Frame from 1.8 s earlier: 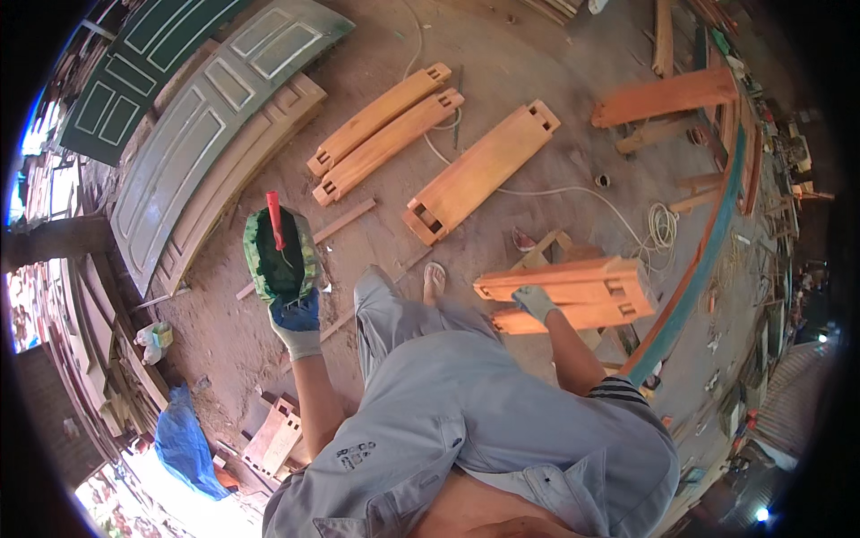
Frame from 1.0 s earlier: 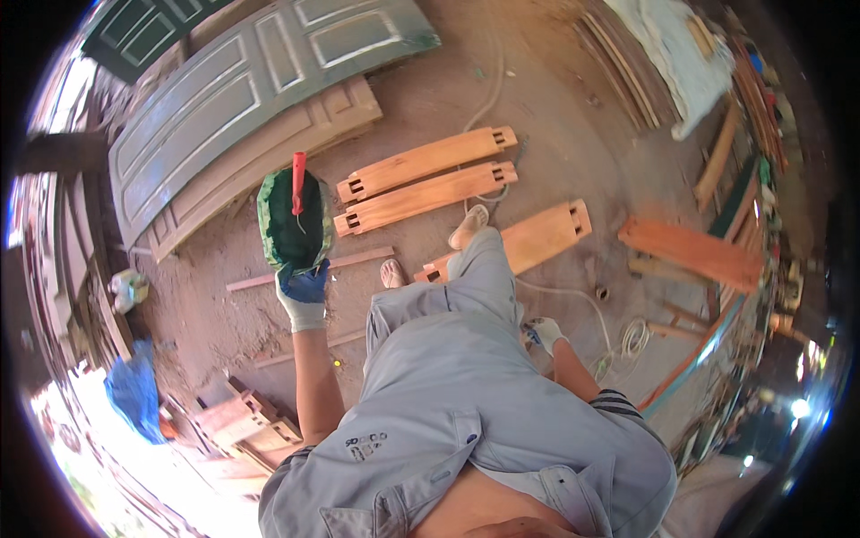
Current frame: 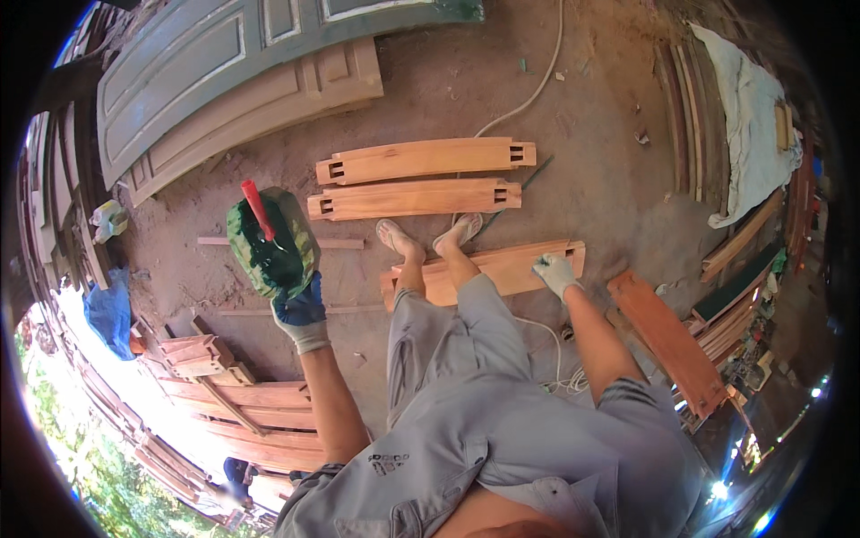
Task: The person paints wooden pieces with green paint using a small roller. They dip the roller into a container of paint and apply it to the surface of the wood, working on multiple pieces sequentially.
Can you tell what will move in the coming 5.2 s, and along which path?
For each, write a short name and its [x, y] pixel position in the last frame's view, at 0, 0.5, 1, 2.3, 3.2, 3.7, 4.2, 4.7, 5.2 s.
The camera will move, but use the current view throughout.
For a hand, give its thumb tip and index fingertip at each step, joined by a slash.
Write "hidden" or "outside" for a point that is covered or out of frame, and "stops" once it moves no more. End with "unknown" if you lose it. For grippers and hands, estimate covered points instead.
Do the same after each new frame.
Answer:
green plastic paint container: [273, 245] [311, 186] [328, 182] [303, 214] [316, 204] [318, 186] [320, 180] [320, 177] [348, 158]
small red-handled paint roller: [266, 230] [302, 185] [323, 183] [290, 210] [305, 198] [305, 181] [305, 180] [303, 176] [338, 152]
slotted wooden door rail marked DW số 1: [426, 159] [426, 159] [426, 159] [428, 128] [442, 87] [440, 97] [437, 102] [454, 102] [445, 97]
left hand: [278, 290]/[275, 262] [305, 231]/[302, 215] [321, 223]/[321, 211] [304, 245]/[299, 231] [312, 234]/[307, 221] [310, 218]/[308, 204] [312, 211]/[312, 198] [310, 210]/[314, 193] [329, 187]/[332, 173]
right hand: [533, 266]/[539, 268] [451, 175]/[455, 149] [441, 161]/[444, 140] [456, 144]/[457, 123] [467, 103]/[469, 86] [458, 121]/[455, 102] [353, 104]/[353, 86] [552, 151]/[557, 152] [474, 86]/[486, 75]

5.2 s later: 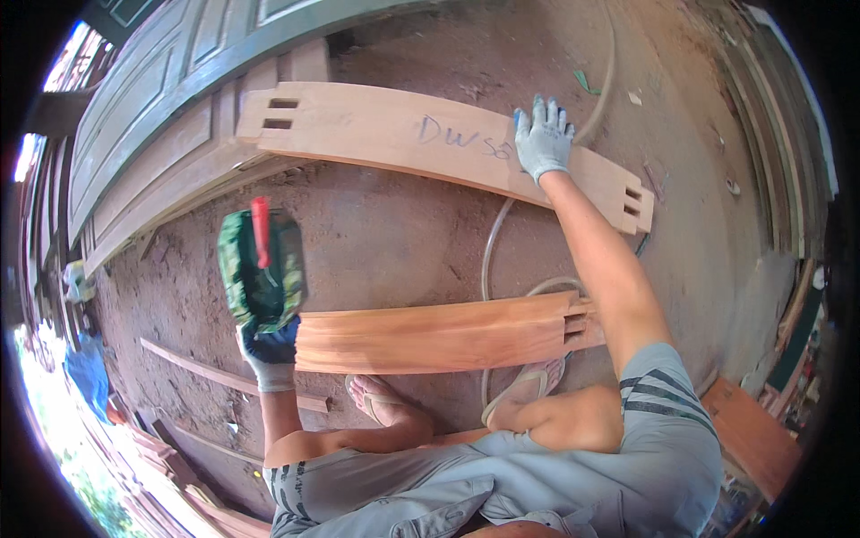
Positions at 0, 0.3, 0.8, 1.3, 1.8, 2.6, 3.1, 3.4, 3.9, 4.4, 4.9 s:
green plastic paint container: [262, 269] [297, 275] [327, 276] [330, 249] stops
small red-handled paint roller: [263, 256] [311, 257] [317, 296] [344, 240] [337, 240] [357, 252] [364, 231] [382, 211] [358, 98] [568, 159] [402, 88]
slotted wooden door rail marked DW số 1: [454, 139] [436, 134] stops
left hand: [246, 320]/[256, 293] [283, 322]/[293, 300] [326, 317]/[322, 297] [317, 281]/[327, 267] [324, 273]/[330, 268] [367, 492]/[346, 452] [394, 498]/[387, 457] [398, 496]/[397, 453] [403, 496]/[402, 455] [378, 489]/[389, 445] [385, 491]/[390, 445]
right hand: [504, 113]/[522, 94] [387, 213]/[379, 167] [327, 290]/[321, 273] [368, 241]/[356, 224] [357, 233]/[354, 221] [376, 262]/[367, 250] [390, 222]/[384, 212] [408, 190]/[400, 190] [380, 90]/[377, 80] [599, 175]/[590, 162] [438, 95]/[425, 86]

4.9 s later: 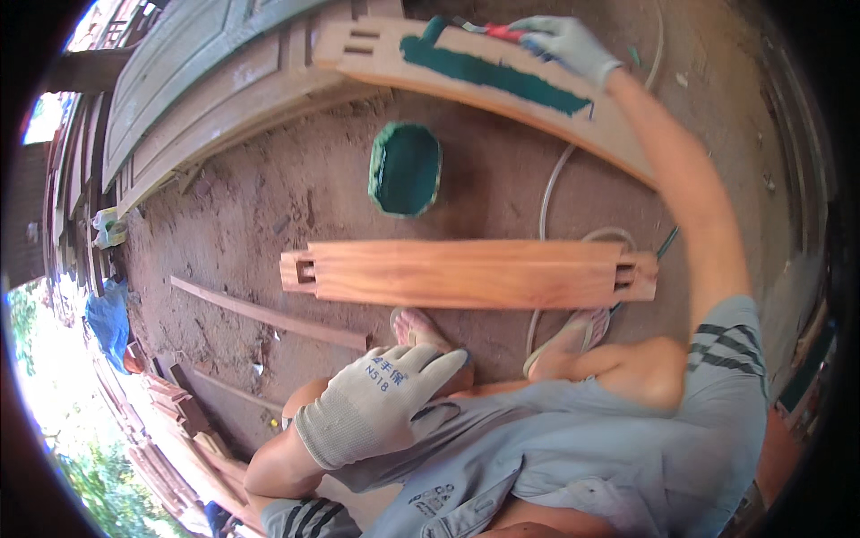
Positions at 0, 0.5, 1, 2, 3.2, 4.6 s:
small red-handled paint roller: [489, 30] [479, 36] [642, 125] [432, 40] [685, 173] [466, 27]
left hand: [444, 412]/[459, 356] [452, 407]/[468, 356] [439, 399]/[449, 348] [462, 401]/[468, 348] [444, 392]/[448, 345] [461, 393]/[467, 339]
right hand: [523, 40]/[510, 32] [511, 43]/[498, 33] [665, 142]/[659, 129] [464, 40]/[454, 34] [701, 185]/[697, 172] [469, 41]/[483, 48]

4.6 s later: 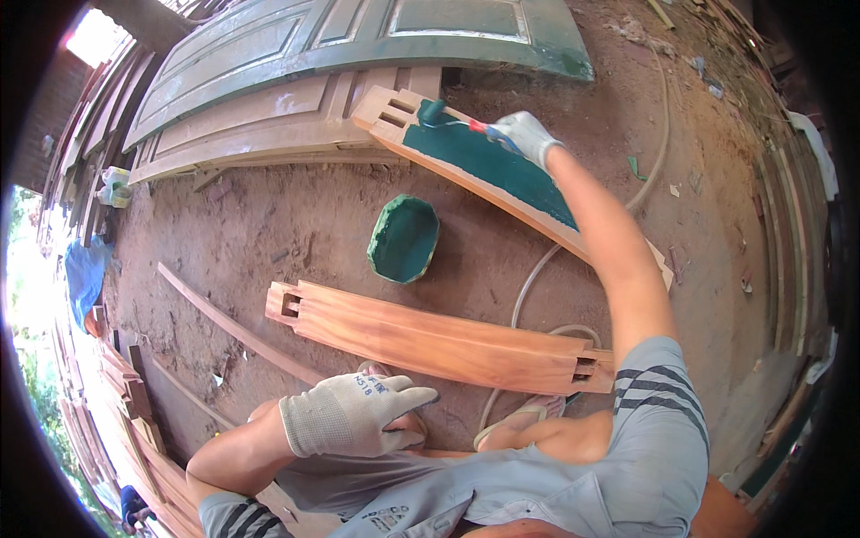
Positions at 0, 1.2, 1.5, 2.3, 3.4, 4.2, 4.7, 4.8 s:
small red-handled paint roller: [473, 125] [534, 175] [610, 232] [553, 183] [642, 265] [661, 301] [636, 278] [655, 300]
left hand: [407, 443]/[420, 398] [407, 442]/[424, 399] [393, 444]/[407, 403] [401, 429]/[405, 400] [388, 428]/[392, 393] [393, 429]/[398, 394] [404, 433]/[411, 397] [401, 435]/[407, 399]
right hand: [473, 139]/[483, 147] [552, 182]/[555, 194] [624, 240]/[625, 250] [568, 190]/[568, 197] [652, 273]/[651, 277] [666, 306]/[662, 310] [649, 289]/[646, 293] [661, 306]/[658, 313]

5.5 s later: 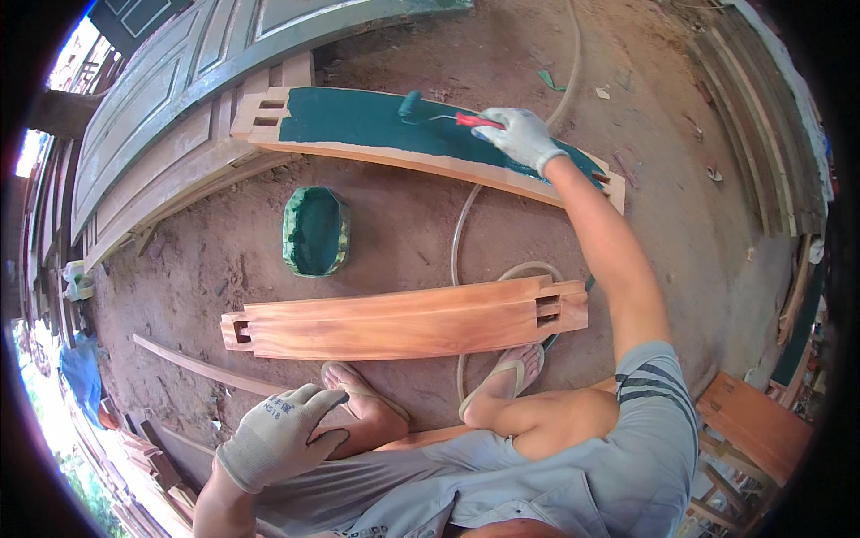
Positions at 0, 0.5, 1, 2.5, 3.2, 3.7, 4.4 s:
small red-handled paint roller: [460, 120] [503, 134] [569, 166] [366, 130] [440, 142] [497, 139] [435, 136]
left hand: [343, 437]/[338, 399] [339, 435]/[338, 396] [340, 440]/[337, 402] [356, 456]/[365, 411] [359, 451]/[367, 405] stops
right hand: [477, 131]/[482, 121] [518, 144]/[524, 135] [580, 176]/[581, 168] [379, 132]/[385, 141] [456, 141]/[457, 152] [513, 141]/[510, 149] [447, 137]/[451, 142]

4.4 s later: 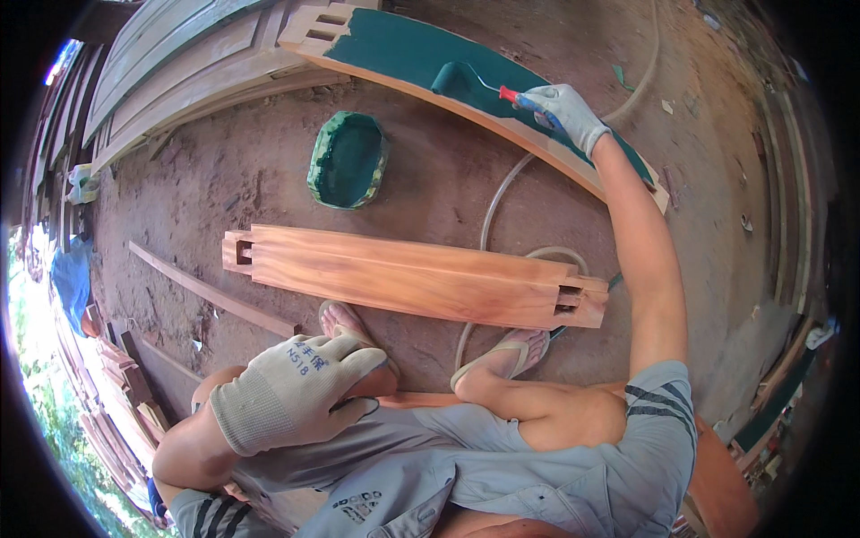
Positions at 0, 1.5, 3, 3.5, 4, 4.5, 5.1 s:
small red-handled paint roller: [504, 93] [597, 155] [602, 157] [657, 203] [661, 214] [655, 209] [661, 193]
left hand: [361, 407]/[378, 357] [361, 398]/[374, 348] [367, 386]/[369, 338] [363, 385]/[371, 337] [369, 381]/[376, 334] [367, 379]/[373, 333] [380, 388]/[384, 349]
right hand: [518, 97]/[518, 104] [613, 162]/[607, 168] [617, 164]/[614, 171] [667, 210]/[662, 215] [669, 218]/[668, 228] [667, 218]/[664, 226] [672, 201]/[664, 205]

